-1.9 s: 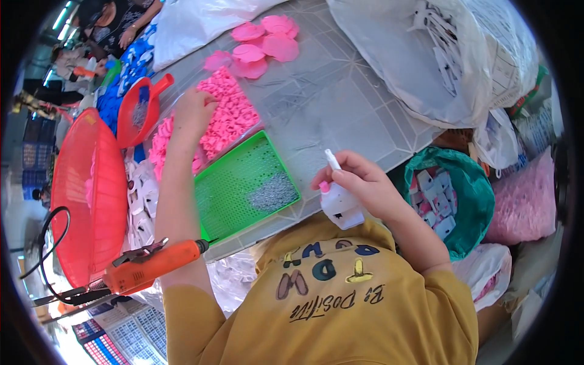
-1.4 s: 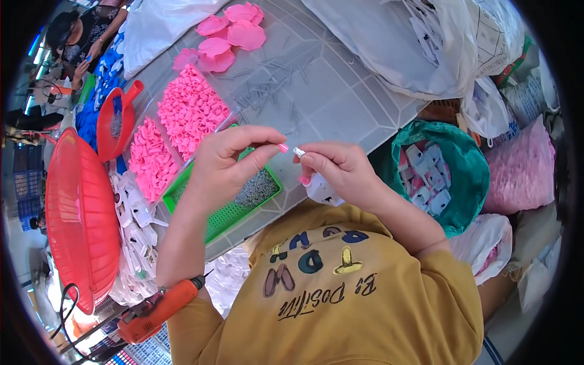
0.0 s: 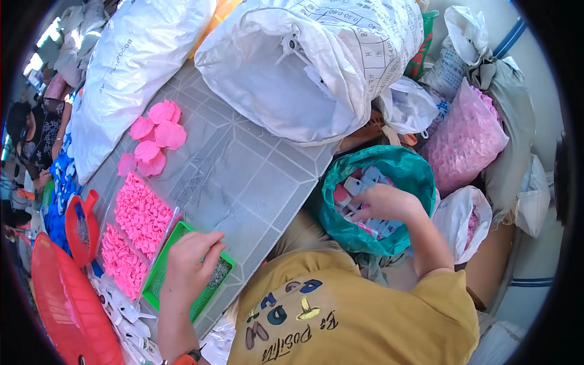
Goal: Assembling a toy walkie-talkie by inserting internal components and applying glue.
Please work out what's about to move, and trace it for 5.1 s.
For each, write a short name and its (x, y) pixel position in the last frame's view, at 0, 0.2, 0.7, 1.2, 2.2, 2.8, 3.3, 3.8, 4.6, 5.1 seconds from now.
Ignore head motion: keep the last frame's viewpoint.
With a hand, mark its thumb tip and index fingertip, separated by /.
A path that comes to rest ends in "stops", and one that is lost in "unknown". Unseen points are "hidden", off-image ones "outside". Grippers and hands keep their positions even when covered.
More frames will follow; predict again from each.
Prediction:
white walkie-talkie casing with circuit board: hidden hidden hidden hidden hidden (298, 80) (221, 214) (231, 212) stops
left hand: (222, 247)/(218, 236) (224, 242)/(221, 233) (236, 244)/(236, 236) (243, 242)/(243, 234) (238, 245)/(236, 236) (238, 247)/(236, 236) (215, 234)/(212, 208) (226, 231)/(220, 209) (242, 224)/(208, 196) (249, 225)/(213, 196)
right hand: (354, 218)/(358, 206) (307, 170)/(302, 160) (311, 76)/(316, 62) (304, 79)/(301, 66) (316, 93)/(316, 58) (298, 96)/(303, 66) (240, 205)/(222, 179) (258, 171)/(219, 184) (245, 189)/(223, 183) (249, 187)/(226, 181)

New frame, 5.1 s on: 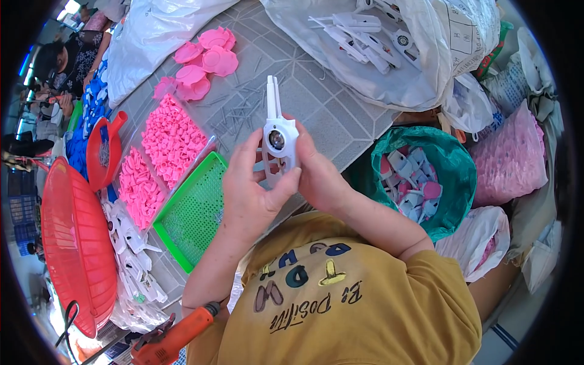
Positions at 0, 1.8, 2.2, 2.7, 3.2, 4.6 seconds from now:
white walkie-talkie casing with circuit board: (281, 151) (308, 150) (307, 152) (311, 154) (312, 150) (299, 173)
white walkie-talkie front cover with speaker: (277, 151) (250, 182) (249, 185) (267, 193) (246, 180) (238, 162)
left hand: (294, 171)/(259, 131) (258, 192)/(260, 152) (261, 194)/(258, 150) (272, 180)/(268, 147) (267, 168)/(261, 143) (271, 158)/(258, 148)
right hand: (305, 128)/(277, 118) (310, 134)/(308, 120) (310, 135)/(303, 122) (314, 139)/(308, 119) (309, 147)/(307, 117) (296, 157)/(287, 143)

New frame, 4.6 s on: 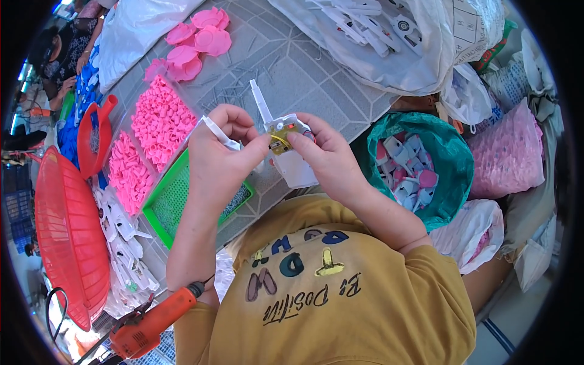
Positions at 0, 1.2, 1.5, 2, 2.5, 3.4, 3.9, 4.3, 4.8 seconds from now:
white walkie-talkie casing with circuit board: (292, 153) (292, 148) (294, 151) (296, 152) (290, 163) (280, 135) (254, 143) (246, 162) (245, 161)
white walkie-talkie front cover with speaker: (228, 141) (261, 173) (264, 179) (279, 179) (280, 180) (258, 118) (239, 123) (235, 134) (233, 135)
orange electric screwdriver: (153, 322) (153, 322) (153, 322) (153, 322) (153, 322) (135, 321) (130, 307) (112, 271) (120, 267)
left hand: (262, 137)/(249, 126) (274, 145)/(271, 138) (276, 147)/(272, 141) (278, 151)/(276, 145) (272, 152)/(273, 147) (138, 319)/(129, 283) (164, 300)/(129, 263) (148, 248)/(128, 233) (149, 244)/(132, 231)
right hand: (289, 137)/(280, 122) (294, 132)/(286, 117) (296, 129)/(292, 120) (292, 134)/(288, 121) (291, 145)/(271, 130) (296, 119)/(288, 102) (269, 131)/(269, 115) (257, 147)/(254, 134) (255, 146)/(254, 131)

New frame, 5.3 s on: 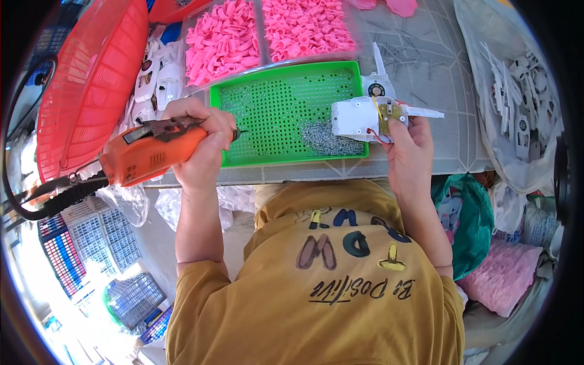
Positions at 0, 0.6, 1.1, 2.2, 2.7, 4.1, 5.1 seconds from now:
white walkie-talkie casing with circuit board: (368, 120) (362, 118) (377, 117) (410, 140) (425, 151) (418, 157) (422, 156)
white walkie-talkie front cover with speaker: (377, 89) (376, 91) (381, 91) (391, 115) (399, 146) (397, 146) (405, 148)
orange electric screwdriver: (159, 150) (269, 158) (332, 118) (261, 239) (206, 246) stops
left hand: (219, 134)/(199, 108) (333, 164)/(347, 74) (411, 141)/(403, 83) (297, 305)/(393, 204) (419, 125)/(431, 112) (424, 118)/(420, 101) (418, 115)/(417, 105)
right hand: (393, 118)/(394, 101) (385, 117)/(387, 99) (389, 115)/(387, 100) (426, 131)/(427, 108) (441, 133)/(433, 121) (432, 138)/(425, 130) (425, 143)/(427, 130)

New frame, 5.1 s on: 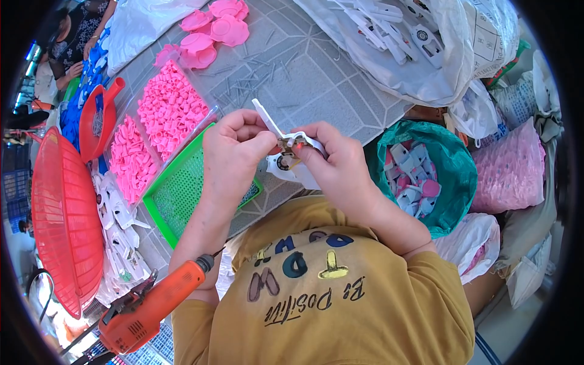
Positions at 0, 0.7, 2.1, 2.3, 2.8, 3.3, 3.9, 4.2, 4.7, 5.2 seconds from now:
white walkie-talkie casing with circuit board: (303, 161) (306, 167) (316, 167) (308, 176) (306, 195) (309, 196) (307, 198) stops
white walkie-talkie front cover with speaker: (284, 165) (282, 179) (285, 173) (276, 188) (277, 202) (277, 199) (276, 205) (274, 204) stops
left hand: (272, 133)/(270, 123) (276, 132)/(273, 125) (259, 138)/(268, 127) (266, 143)/(277, 118) (263, 148)/(265, 111) (269, 138)/(265, 107) (264, 139)/(260, 118) (266, 140)/(262, 118) (266, 138)/(260, 115) (108, 212)/(131, 162)
right hand: (300, 148)/(297, 134) (301, 145)/(292, 134) (307, 118)/(291, 122) (295, 126)/(274, 135) (285, 145)/(269, 156) (286, 146)/(277, 158) (283, 145)/(269, 159) (281, 151)/(270, 164) (278, 150)/(270, 164) (280, 146)/(270, 158)

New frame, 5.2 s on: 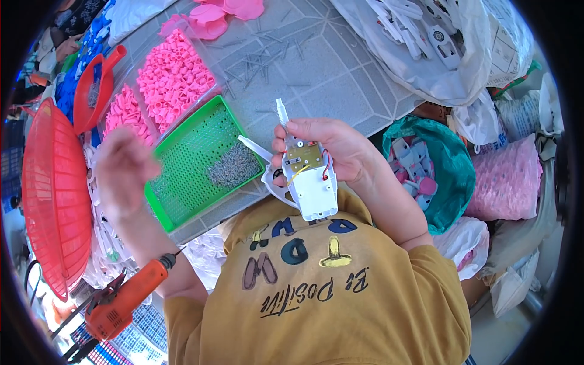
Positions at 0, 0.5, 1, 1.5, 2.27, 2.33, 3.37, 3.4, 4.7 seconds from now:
white walkie-talkie casing with circuit board: (310, 179) (278, 191) (250, 199) (248, 199) (250, 197) (248, 196) (247, 198) (247, 198) (241, 198)
white walkie-talkie front cover with speaker: (276, 180) (249, 201) (227, 213) (226, 213) (227, 213) (227, 213) (226, 212) (226, 212) (268, 224)
orange electric screwdriver: (127, 299) (83, 257) (85, 207) (84, 216) (90, 226) (85, 232) (93, 275) (93, 275) (92, 256)
left hand: (98, 182)/(128, 128) (123, 240)/(104, 215) (132, 167)/(117, 161) (131, 183)/(118, 175) (131, 184)/(118, 181) (127, 188)/(113, 183) (164, 249)/(139, 226) (165, 249)/(140, 227) (168, 220)/(148, 203)
right hand: (290, 123)/(279, 134) (252, 132)/(243, 145) (220, 143)/(215, 156) (218, 144)/(213, 157) (219, 141)/(213, 154) (219, 141)/(213, 153) (215, 145)/(209, 157) stops

